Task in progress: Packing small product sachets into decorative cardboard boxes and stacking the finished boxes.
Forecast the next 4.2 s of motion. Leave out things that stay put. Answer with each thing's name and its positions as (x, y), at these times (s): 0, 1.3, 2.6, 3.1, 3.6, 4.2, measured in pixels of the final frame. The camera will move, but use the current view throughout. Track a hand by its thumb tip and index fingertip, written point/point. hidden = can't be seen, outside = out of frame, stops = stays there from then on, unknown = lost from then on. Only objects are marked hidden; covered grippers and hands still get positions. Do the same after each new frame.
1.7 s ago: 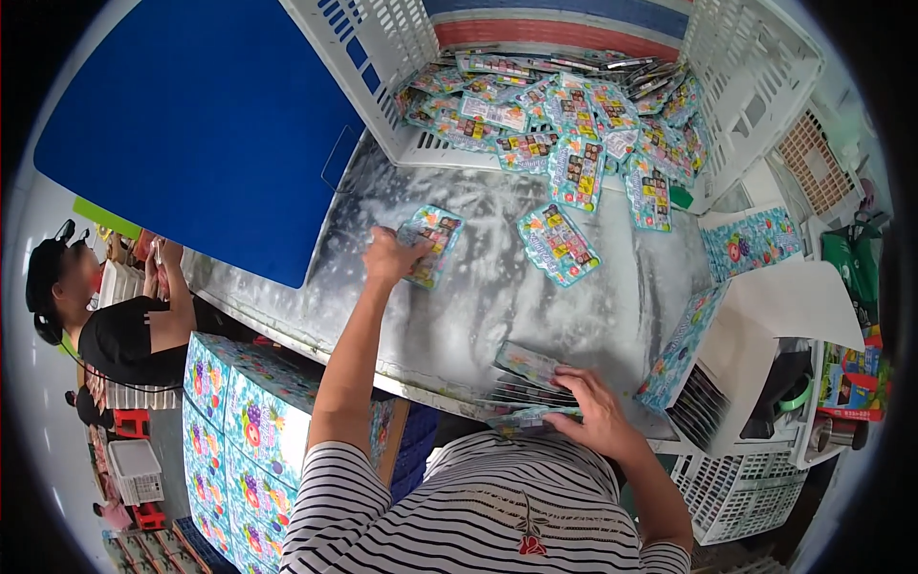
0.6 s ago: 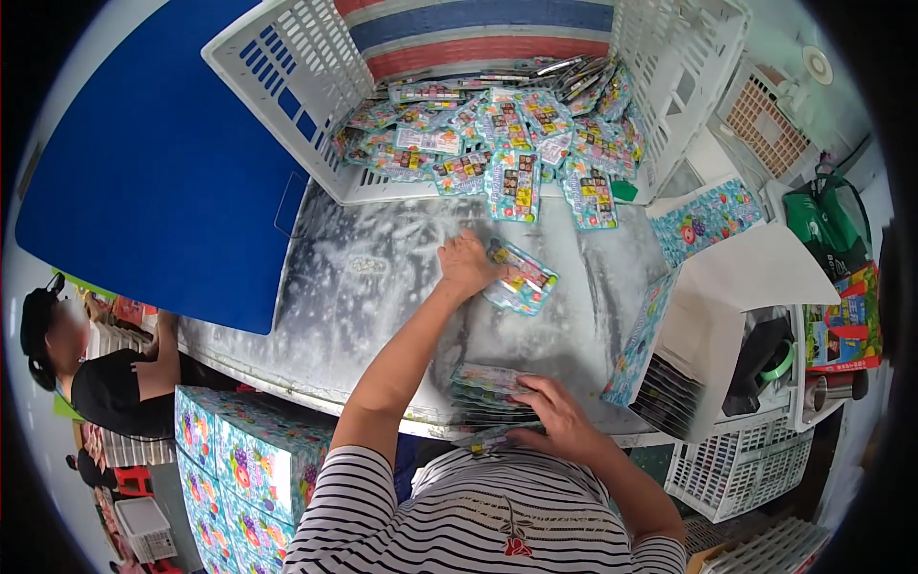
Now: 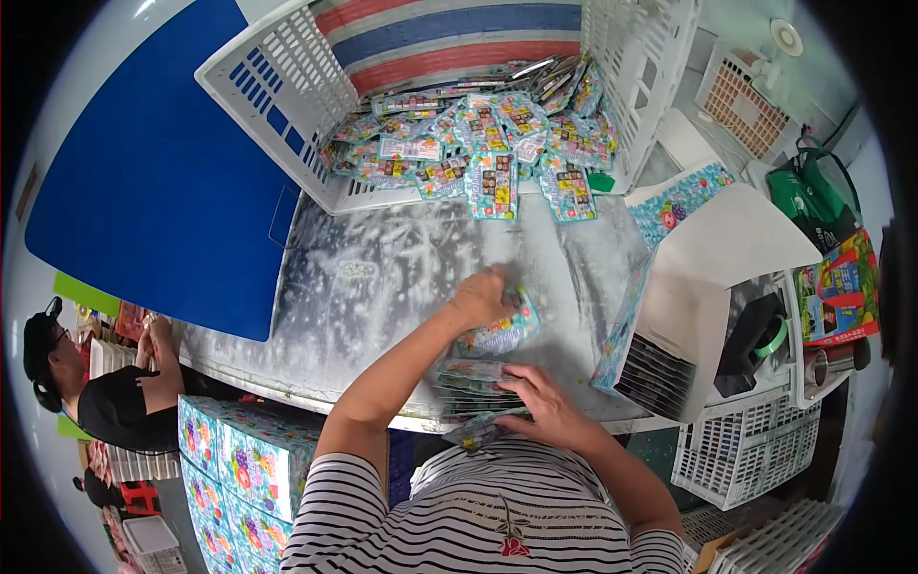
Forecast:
stack of colorful sachets: (478, 396) (493, 405) (510, 375) (505, 376) (505, 394) (505, 382)
colorful teal sachet: (495, 327) (490, 380) hidden hidden hidden hidden
colorful teal sachet: (503, 324) (488, 373) hidden hidden hidden hidden
colorful teal sachet: (492, 185) (492, 185) (492, 185) (494, 189) (510, 358) hidden
left hand: (510, 312)/(493, 278) (451, 386)/(459, 382) (476, 310)/(475, 307) (482, 207)/(468, 218) (492, 364)/(497, 354) (445, 364)/(476, 340)
right hand: (499, 422)/(502, 386) (510, 432)/(532, 359) (519, 425)/(545, 364) (514, 423)/(538, 364) (519, 431)/(540, 369) (516, 416)/(552, 341)

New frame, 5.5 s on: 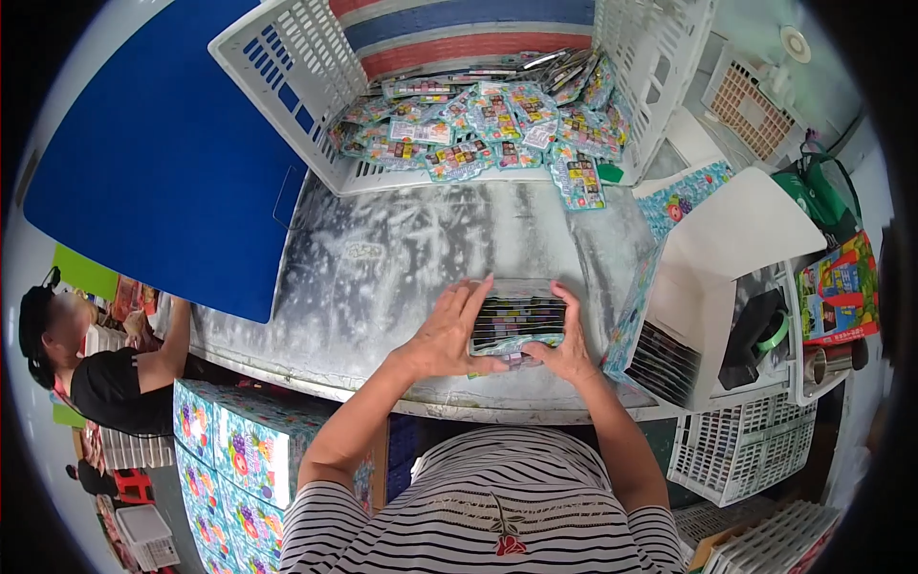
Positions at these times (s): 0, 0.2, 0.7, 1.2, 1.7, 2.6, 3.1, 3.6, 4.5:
stack of colorful sachets: (516, 321) (513, 327) (507, 353) (504, 353) (504, 351) (509, 349) (493, 352) (492, 363) (595, 322)
left hand: (500, 363)/(483, 274) (489, 370)/(481, 279) (475, 401)/(477, 320) (469, 396)/(475, 323) (466, 399)/(474, 323) (468, 396)/(472, 325) (472, 399)/(455, 328) (461, 406)/(455, 338) (541, 371)/(553, 266)
right hand: (520, 347)/(555, 287) (512, 350)/(549, 293) (516, 403)/(560, 334) (524, 401)/(554, 370) (533, 392)/(551, 382) (518, 392)/(561, 309) (515, 388)/(542, 297) (520, 399)/(528, 318) (614, 390)/(650, 294)

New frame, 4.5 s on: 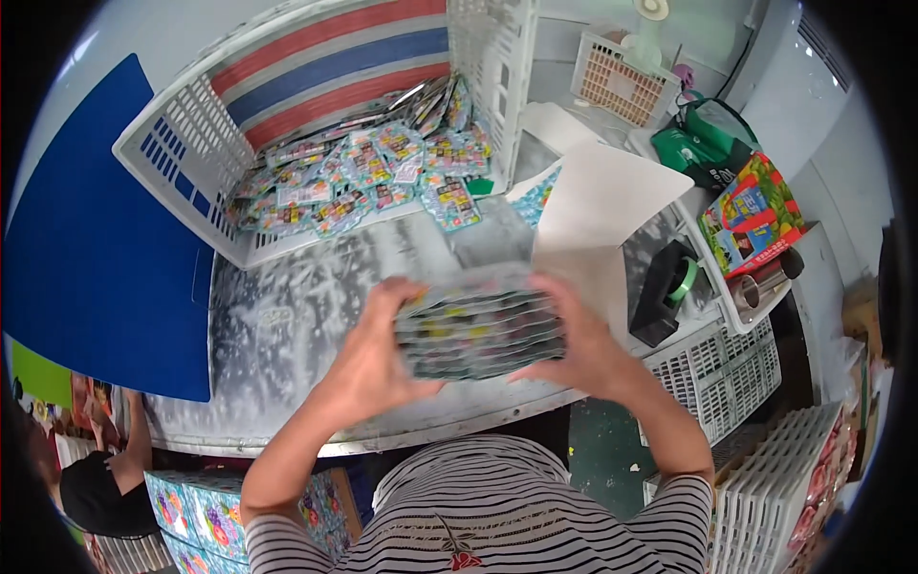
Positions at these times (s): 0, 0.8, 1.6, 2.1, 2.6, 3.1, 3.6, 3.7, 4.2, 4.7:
stack of colorful sachets: (478, 327) (560, 288) (564, 285) (562, 285) hidden hidden hidden hidden hidden hidden
teal fruit-print cardboard box: (581, 280) (581, 280) (581, 280) (581, 280) (584, 302) (580, 303) (573, 307) (584, 302) (572, 311) (474, 290)
left hand: (442, 383)/(422, 288) (536, 315)/(544, 253) (552, 319)/(552, 316) (531, 316)/(527, 318) (554, 276)/(564, 260) (559, 271)/(565, 260) (557, 273)/(554, 269) (567, 267)/(563, 257) (513, 292)/(509, 286) (423, 258)/(419, 257)
right hand: (519, 383)/(526, 288) (581, 321)/(597, 268) (586, 322)/(587, 317) (574, 321)/(579, 315) (595, 263)/(592, 258) (590, 263)/(588, 264) (583, 264)/(581, 266) (583, 264)/(582, 267) (574, 261)/(572, 262) (543, 292)/(530, 283)

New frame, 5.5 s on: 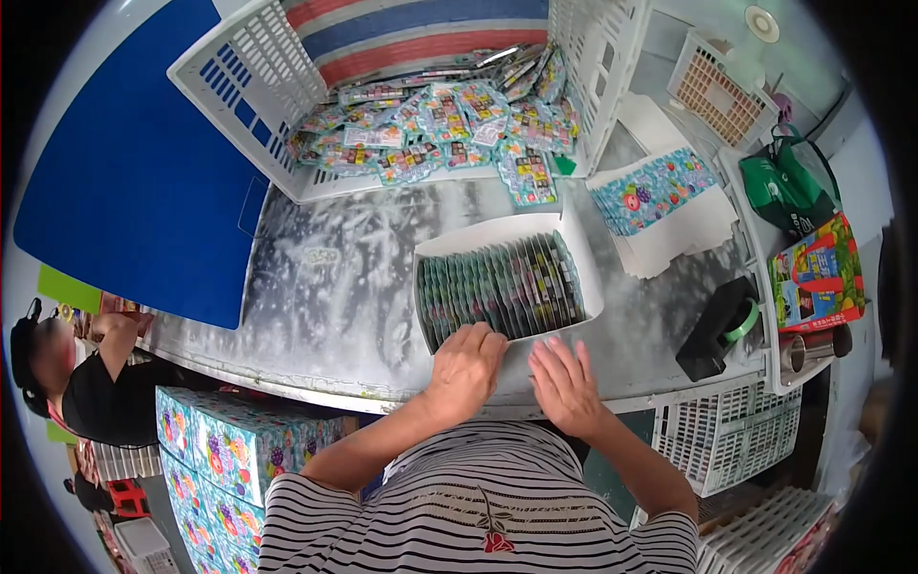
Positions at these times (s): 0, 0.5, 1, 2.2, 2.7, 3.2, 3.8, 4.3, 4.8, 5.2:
teal fruit-print cardboard box: (505, 287) (501, 286) (498, 286) (496, 314) (506, 310) (488, 319) (484, 311) stops
left hand: (503, 341)/(492, 347) (501, 343)/(499, 329) (464, 287)/(460, 255) (441, 283)/(427, 264) (434, 262)/(440, 244) (431, 338)/(416, 299) (449, 379)/(430, 317) (451, 402)/(447, 357) (481, 391)/(506, 330) (485, 381)/(505, 326)
right hand: (539, 374)/(534, 355) (537, 347)/(536, 328) (517, 295)/(516, 269) (555, 265)/(559, 246) (529, 254)/(521, 235) (495, 351)/(500, 285) (505, 375)/(492, 334) (517, 395)/(502, 356) (517, 393)/(506, 359) (525, 385)/(506, 354)

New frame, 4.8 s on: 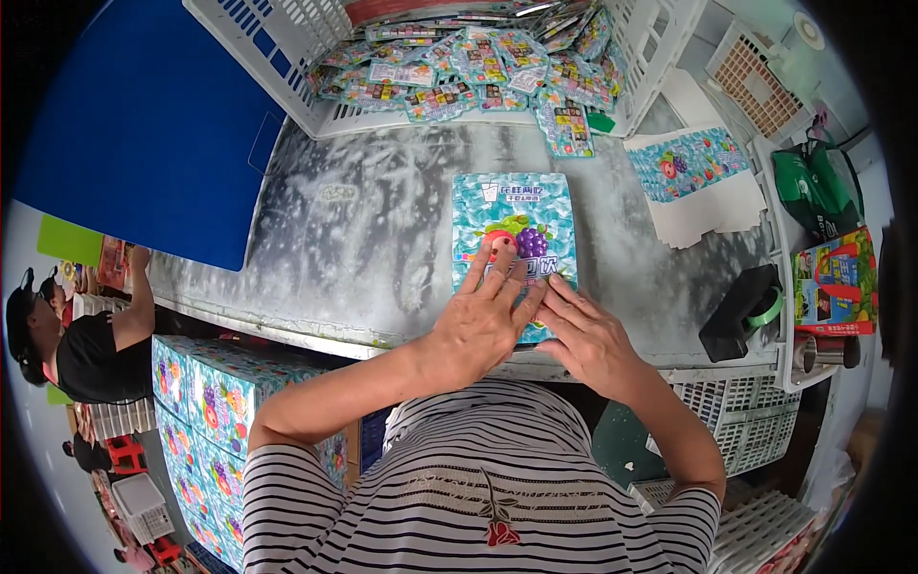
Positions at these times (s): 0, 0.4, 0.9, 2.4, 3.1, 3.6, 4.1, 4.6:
strip of clear tape: hidden hidden hidden hidden hidden (744, 339) (737, 352) (703, 364)
left hand: (506, 344)/(541, 278) (513, 333)/(539, 275) (517, 316)/(534, 269) (501, 346)/(518, 311) unknown
right hand: (545, 349)/(538, 311) (553, 341)/(538, 305) (560, 339)/(542, 303) (575, 344)/(568, 328) (739, 330)/(730, 336) (748, 334)/(737, 341) (744, 349)/(729, 355) (714, 365)/(696, 362)

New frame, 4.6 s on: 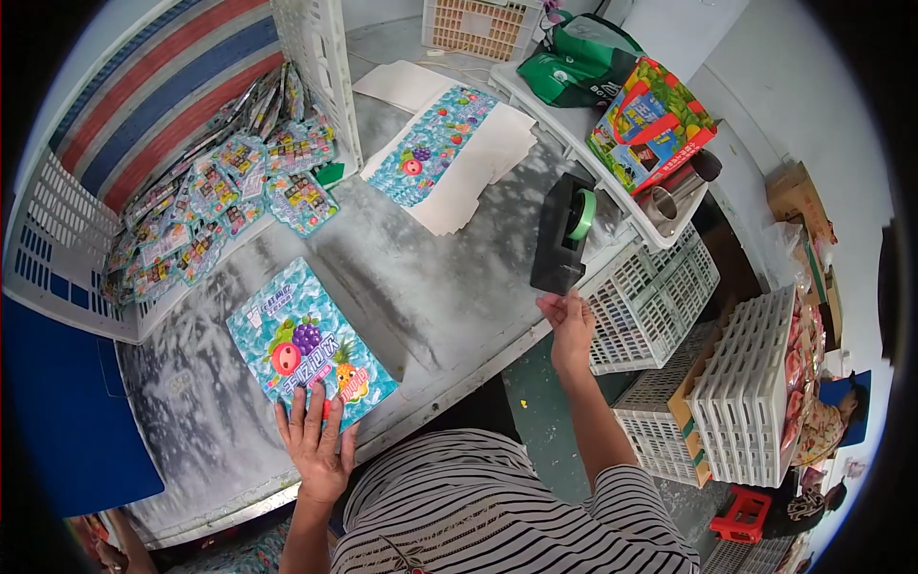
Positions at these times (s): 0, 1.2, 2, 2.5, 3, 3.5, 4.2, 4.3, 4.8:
teal fruit-print cardboard box: (310, 346) (321, 346) (320, 341) (343, 308) (208, 484) outside outside outside outside
strip of clear tape: (561, 297) (378, 420) hidden hidden hidden hidden hidden hidden hidden
left hand: (347, 430)/(336, 400) (367, 424)/(357, 392) (371, 419)/(340, 385) (324, 366)/(307, 353) (241, 556)/(213, 536) outside outside outside unknown
right hand: (572, 290)/(553, 300) (379, 426)/(384, 432) (423, 329)/(424, 321) (381, 304)/(375, 295) (251, 446)/(230, 422) (291, 423)/(289, 415) (334, 372)/(334, 374) (333, 375)/(332, 376) (327, 388)/(322, 391)

